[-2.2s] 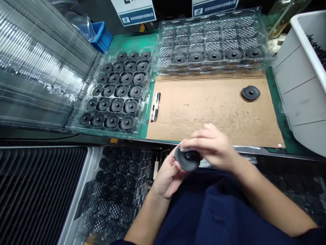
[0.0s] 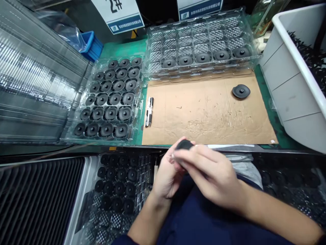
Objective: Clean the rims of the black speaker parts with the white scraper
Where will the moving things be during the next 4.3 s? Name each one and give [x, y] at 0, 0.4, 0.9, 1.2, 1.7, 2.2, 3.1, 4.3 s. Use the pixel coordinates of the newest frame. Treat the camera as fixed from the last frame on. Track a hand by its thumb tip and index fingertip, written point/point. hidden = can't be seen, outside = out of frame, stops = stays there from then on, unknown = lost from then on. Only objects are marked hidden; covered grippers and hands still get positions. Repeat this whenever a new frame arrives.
white wedge-shaped scraper: [194, 170] [192, 164] [191, 151] [191, 145] [190, 153] [189, 161] [195, 142] [193, 167]
black oval speaker part: [183, 150] [187, 156] [185, 152] [184, 150] [183, 146] [180, 147] [197, 158] [189, 155]
right hand: [191, 160]/[176, 151] [201, 168]/[187, 163] [196, 158]/[180, 155] [196, 154]/[180, 152] [202, 141]/[197, 138] [186, 153]/[175, 152] [206, 143]/[192, 142] [202, 166]/[189, 160]

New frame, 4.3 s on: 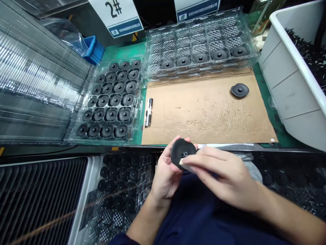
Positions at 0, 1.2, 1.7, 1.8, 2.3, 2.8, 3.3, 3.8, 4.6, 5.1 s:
white wedge-shaped scraper: [185, 165] [207, 128] [197, 133] [194, 134] [170, 142] [207, 137] [199, 130] [202, 128] stops
black oval speaker part: [183, 154] [187, 155] [183, 151] [177, 154] [182, 157] [170, 151] [178, 152] [187, 152] [194, 157] [219, 169]
left hand: [189, 162]/[183, 137] [173, 156]/[188, 141] [174, 152]/[184, 138] [164, 158]/[177, 137] [170, 158]/[181, 141] [155, 156]/[169, 136] [190, 163]/[156, 136] [198, 164]/[173, 128] [203, 175]/[177, 130] [226, 189]/[202, 141]
right hand: [195, 164]/[183, 158] [208, 129]/[202, 123] [182, 143]/[174, 137] [193, 135]/[188, 132] [188, 147]/[175, 141] [206, 134]/[202, 131] [204, 141]/[198, 131] [200, 155]/[195, 143] [217, 164]/[214, 160] [241, 188]/[235, 165]

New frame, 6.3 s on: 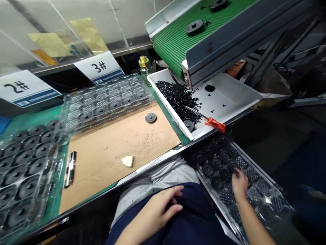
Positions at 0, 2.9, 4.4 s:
white wedge-shaped scraper: [128, 161] [128, 161] [118, 180]
black oval speaker part: [195, 27] [153, 86] [43, 211]
left hand: [179, 207]/[183, 189] [97, 181]/[103, 175] [59, 213]/[83, 191]
right hand: [232, 169]/[235, 167] [140, 77]/[143, 77] [111, 180]/[110, 178]

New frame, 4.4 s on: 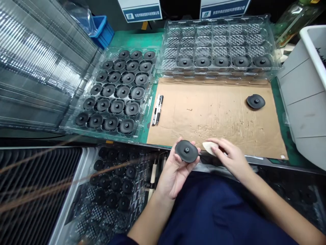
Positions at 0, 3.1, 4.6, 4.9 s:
white wedge-shaped scraper: [210, 148] hidden [214, 153] [215, 143]
black oval speaker part: [186, 151] hidden [209, 170] [211, 166]
right hand: [210, 147]/[204, 142] [220, 166]/[203, 159] [221, 161]/[205, 158] [227, 148]/[212, 145]

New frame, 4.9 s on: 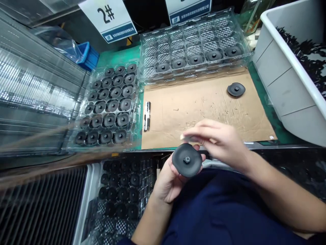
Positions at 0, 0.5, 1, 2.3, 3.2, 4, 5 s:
white wedge-shaped scraper: [187, 138] [208, 133] [180, 136] [177, 143] [194, 131] stops
black oval speaker part: [187, 160] [187, 161] [187, 154] [184, 159] [175, 167] [181, 161] [191, 169]
left hand: [181, 166]/[189, 148] [177, 168]/[188, 143] [182, 162]/[185, 142] [173, 162]/[183, 143] [157, 169]/[178, 150] [191, 173]/[163, 149] [203, 186]/[173, 142]
right hand: [198, 140]/[185, 140] [209, 135]/[203, 128] [195, 143]/[182, 140] [193, 140]/[180, 141] [202, 147]/[195, 146] [201, 152]/[196, 149] [205, 173]/[205, 167]

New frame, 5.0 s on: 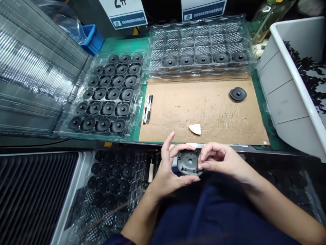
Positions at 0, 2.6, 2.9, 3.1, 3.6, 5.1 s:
white wedge-shaped scraper: [195, 129] [195, 129] [195, 129] [195, 129] [195, 129] [170, 125]
black oval speaker part: hidden outside [323, 22] [211, 159] [172, 143] [167, 123]
right hand: [203, 167]/[202, 162] outside [300, 60]/[307, 22] [218, 170]/[197, 136] [194, 141]/[193, 124] [176, 123]/[172, 123]

